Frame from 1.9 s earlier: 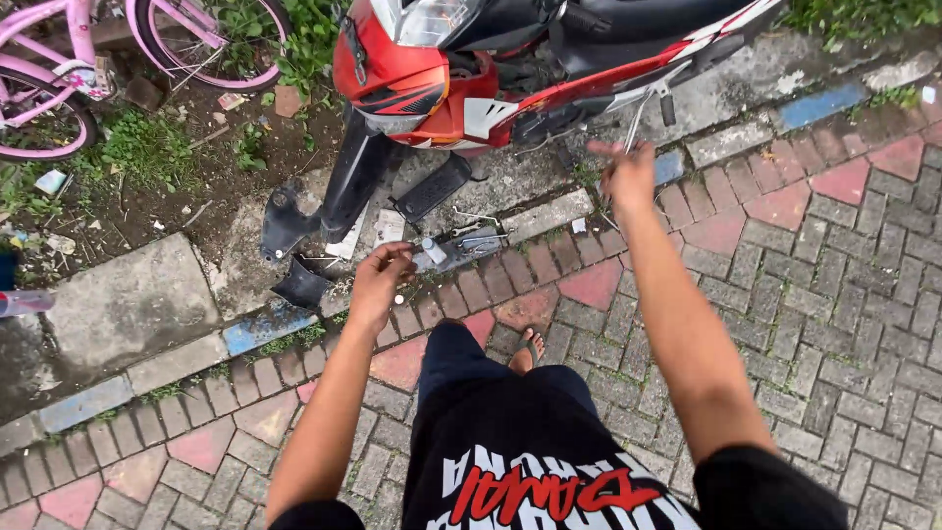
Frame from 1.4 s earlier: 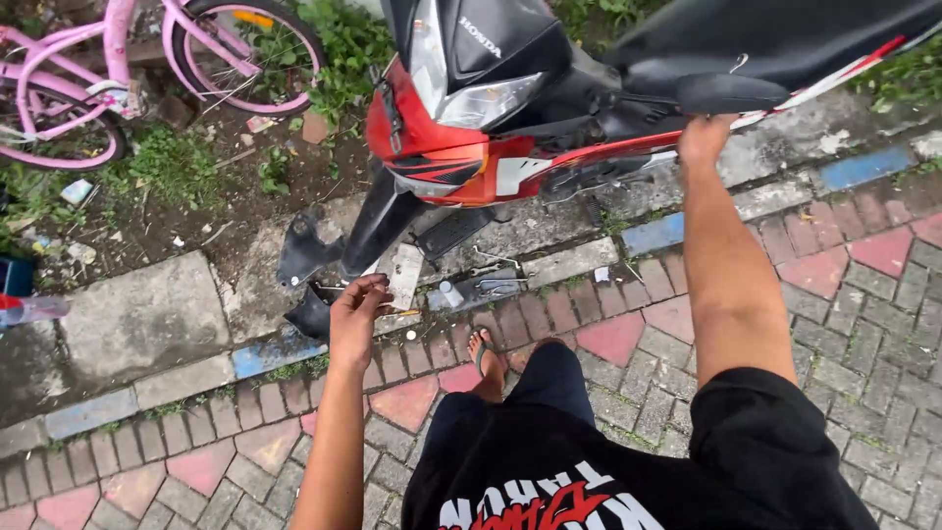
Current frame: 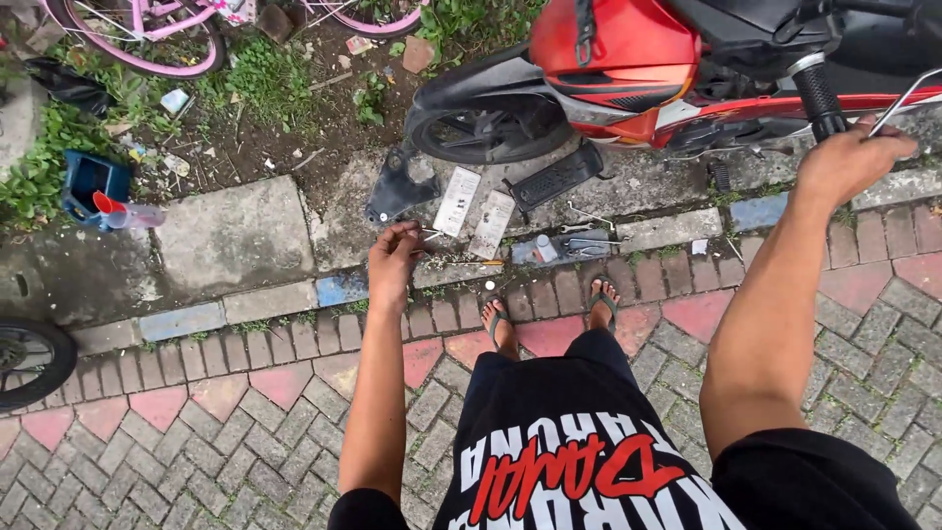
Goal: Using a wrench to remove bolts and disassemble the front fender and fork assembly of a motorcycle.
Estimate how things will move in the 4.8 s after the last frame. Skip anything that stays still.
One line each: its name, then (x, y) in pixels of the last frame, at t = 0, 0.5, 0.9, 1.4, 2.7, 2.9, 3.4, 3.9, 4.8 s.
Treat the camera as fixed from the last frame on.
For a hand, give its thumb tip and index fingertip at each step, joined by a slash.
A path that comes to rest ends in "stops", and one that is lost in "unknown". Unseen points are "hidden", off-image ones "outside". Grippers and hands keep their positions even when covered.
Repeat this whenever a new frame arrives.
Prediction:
metal L-shaped socket wrench: (898, 105) (874, 98) (726, 186) (557, 140) (550, 134) (549, 133) (552, 132) (558, 129) (564, 121)
red and black Honda motorcycle: (692, 74) (697, 76) (599, 139) stops
left hand: (415, 232)/(418, 224) (404, 219)/(410, 208) (480, 190)/(483, 183) (532, 123)/(528, 109) (517, 139)/(508, 132) (514, 140)/(505, 133) (506, 140)/(499, 133) (532, 144)/(528, 134) (526, 141)/(522, 133)
right hand: (878, 119)/(885, 127) (842, 118)/(837, 127) (710, 187)/(708, 194) (557, 154)/(560, 154) (565, 114)/(571, 125) (564, 112)/(570, 123) (564, 108)/(571, 119) stops

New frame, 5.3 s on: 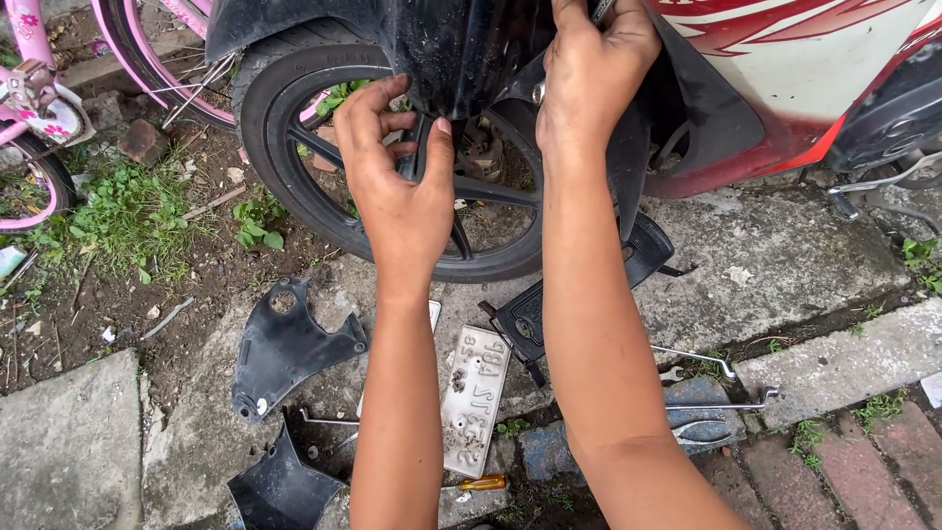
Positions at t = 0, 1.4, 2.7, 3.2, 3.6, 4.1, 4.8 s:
metal L-shaped socket wrench: (596, 18) (605, 6) (607, 11) (611, 4) (610, 2) stops
left hand: (437, 122)/(406, 85) (475, 145)/(455, 64) (480, 144)/(456, 63) (479, 145)/(454, 64) (481, 143)/(456, 66) (479, 141)/(451, 64) (468, 142)/(434, 63)
right hand: outside/(580, 13) outside outside/(566, 9) outside/(584, 19) outside outside outside/(579, 7)

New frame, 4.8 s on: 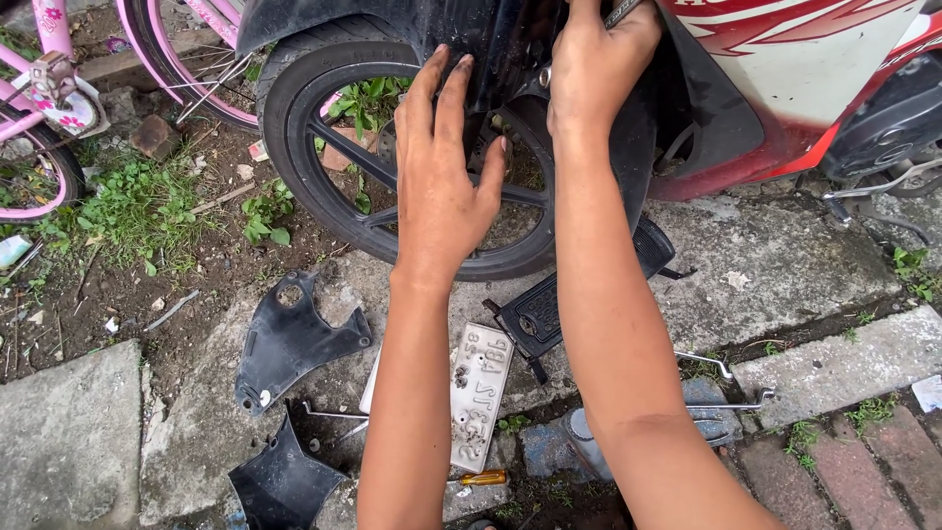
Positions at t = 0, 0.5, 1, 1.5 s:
right hand: outside/(597, 15) outside/(581, 6) stops

